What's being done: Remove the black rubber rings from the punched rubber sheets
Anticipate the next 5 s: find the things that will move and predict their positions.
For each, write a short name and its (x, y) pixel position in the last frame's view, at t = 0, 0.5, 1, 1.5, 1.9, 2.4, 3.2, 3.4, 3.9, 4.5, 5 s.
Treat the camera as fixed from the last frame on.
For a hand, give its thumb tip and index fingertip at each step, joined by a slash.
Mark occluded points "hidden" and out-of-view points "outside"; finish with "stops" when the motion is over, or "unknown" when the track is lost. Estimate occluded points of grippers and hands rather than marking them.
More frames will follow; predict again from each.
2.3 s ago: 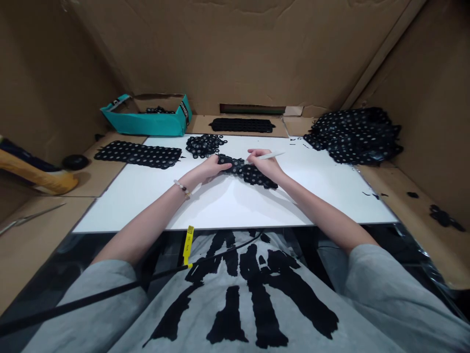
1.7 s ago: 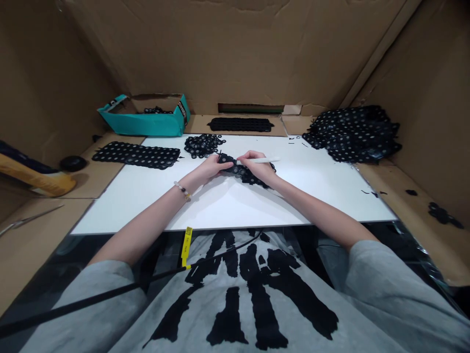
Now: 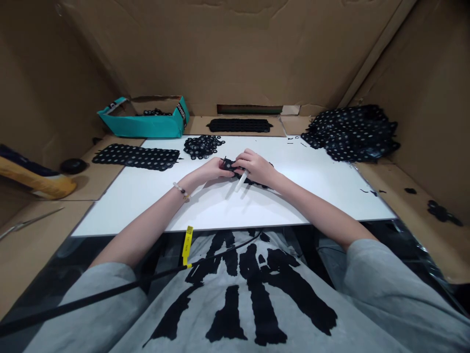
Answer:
white pen-shaped tool: (242, 179) (242, 166) (267, 149) (256, 159) (257, 159) (252, 164) (256, 159) (262, 157) (241, 167) (241, 165) (238, 169)
left hand: (234, 178)/(231, 174) (234, 179)/(231, 177) (227, 173)/(226, 165) (232, 174)/(230, 168) (234, 173)/(233, 167) (235, 172)/(231, 167) (234, 165)/(231, 164) (236, 166)/(234, 163) (237, 167)/(236, 160) (238, 167)/(232, 163) (238, 164)/(234, 163)
right hand: (235, 169)/(232, 170) (239, 158)/(239, 163) (273, 151)/(274, 151) (238, 153)/(238, 164) (236, 163)/(238, 166) (238, 167)/(238, 169) (246, 157)/(241, 163) (250, 156)/(241, 161) (238, 168)/(239, 167) (235, 169)/(240, 169) (233, 171)/(238, 171)

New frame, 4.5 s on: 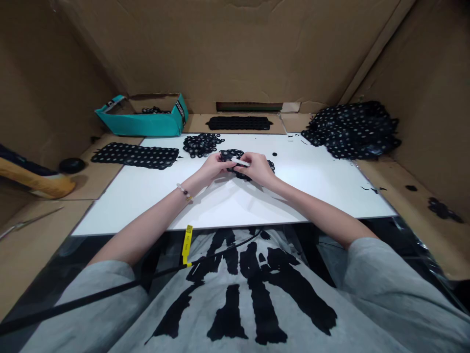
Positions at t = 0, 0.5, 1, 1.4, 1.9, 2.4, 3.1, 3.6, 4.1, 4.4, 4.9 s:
black punched rubber sheet: (239, 170) (237, 162) (233, 163) (232, 161) (233, 162) (243, 168) (244, 168) (242, 168) (239, 169) (239, 169) (233, 171)
white pen-shaped tool: (241, 163) (238, 167) (237, 179) (241, 176) (241, 175) (261, 150) (270, 151) (386, 150) (405, 109) (256, 134) (239, 158)
small black rubber disc: (275, 154) (275, 154) (275, 154) (275, 154) (275, 154) (274, 154) (274, 154) (307, 161) (355, 172) (397, 181) (397, 181)
left hand: (238, 165)/(232, 162) (237, 163)/(233, 161) (240, 166)/(233, 163) (238, 164)/(230, 161) (237, 168)/(232, 162) (226, 164)/(221, 159) (229, 168)/(227, 161) (227, 153)/(222, 158) (213, 162)/(208, 161) (213, 162)/(205, 160) (216, 162)/(210, 162)
right hand: (235, 167)/(239, 167) (233, 169)/(238, 169) (237, 168)/(237, 175) (233, 169)/(237, 172) (238, 169)/(240, 170) (259, 153)/(257, 155) (271, 158)/(273, 153) (374, 156)/(383, 153) (376, 101)/(352, 112) (239, 126)/(235, 143) (222, 158)/(221, 157)

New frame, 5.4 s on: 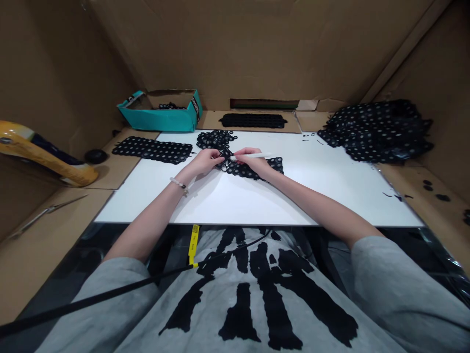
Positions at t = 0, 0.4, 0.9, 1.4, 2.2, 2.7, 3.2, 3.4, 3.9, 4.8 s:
black punched rubber sheet: (245, 169) (245, 168) (244, 170) (244, 169) (246, 170) (260, 168) (244, 167) (223, 171) (223, 174) (217, 176)
white pen-shaped tool: (251, 156) (251, 156) (247, 158) (250, 157) (248, 159) (244, 162) (266, 135) (267, 146) (277, 148) (277, 148)
left hand: (227, 160)/(219, 163) (227, 158)/(217, 162) (228, 160)/(218, 164) (225, 168)/(225, 158) (225, 165)/(223, 155) (226, 167)/(224, 158) (212, 160)/(212, 150) (184, 164)/(184, 156) (232, 163)/(233, 158) (252, 160)/(251, 160)
right hand: (235, 157)/(235, 157) (234, 157)/(235, 156) (232, 159)/(232, 160) (234, 157)/(234, 159) (231, 160)/(230, 161) (230, 161)/(229, 163) (266, 142)/(260, 138) (271, 150)/(267, 141) (256, 170)/(254, 163) (249, 161)/(253, 161)

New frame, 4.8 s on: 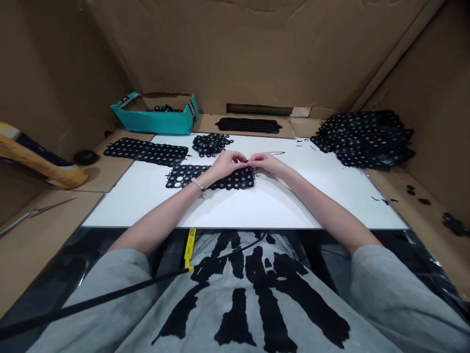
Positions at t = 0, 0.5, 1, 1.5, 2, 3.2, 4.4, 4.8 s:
left hand: (247, 165)/(247, 165) (237, 154)/(236, 154) (240, 155)/(239, 155) (243, 159)/(245, 159) (226, 147)/(228, 148) (230, 152)/(231, 155) (244, 168)/(239, 164) (218, 141)/(219, 143)

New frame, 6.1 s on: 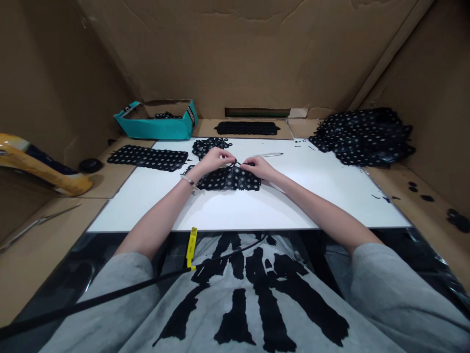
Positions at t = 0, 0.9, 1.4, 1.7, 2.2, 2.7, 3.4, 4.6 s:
black punched rubber sheet: (222, 179) (228, 177) (228, 177) (232, 179) (233, 180) (233, 178) (234, 176) (239, 181)
left hand: (236, 160)/(234, 162) (206, 165)/(199, 163) (212, 147)/(214, 141) (241, 168)/(240, 169) (243, 167)/(241, 168) (208, 144)/(210, 144) (230, 155)/(229, 156) (241, 169)/(239, 166)

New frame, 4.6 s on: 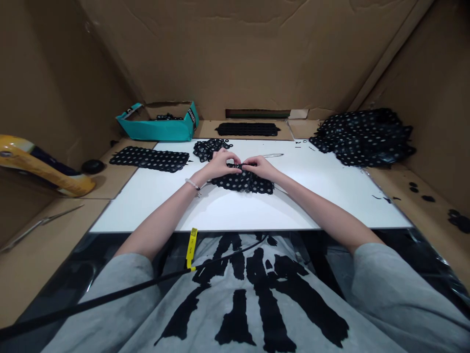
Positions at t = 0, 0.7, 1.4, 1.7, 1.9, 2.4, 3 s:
left hand: (241, 170)/(240, 167) (216, 144)/(220, 140) (245, 170)/(243, 166) (241, 162)/(241, 166) (213, 140)/(217, 143) (240, 168)/(238, 163) (201, 141)/(204, 141)

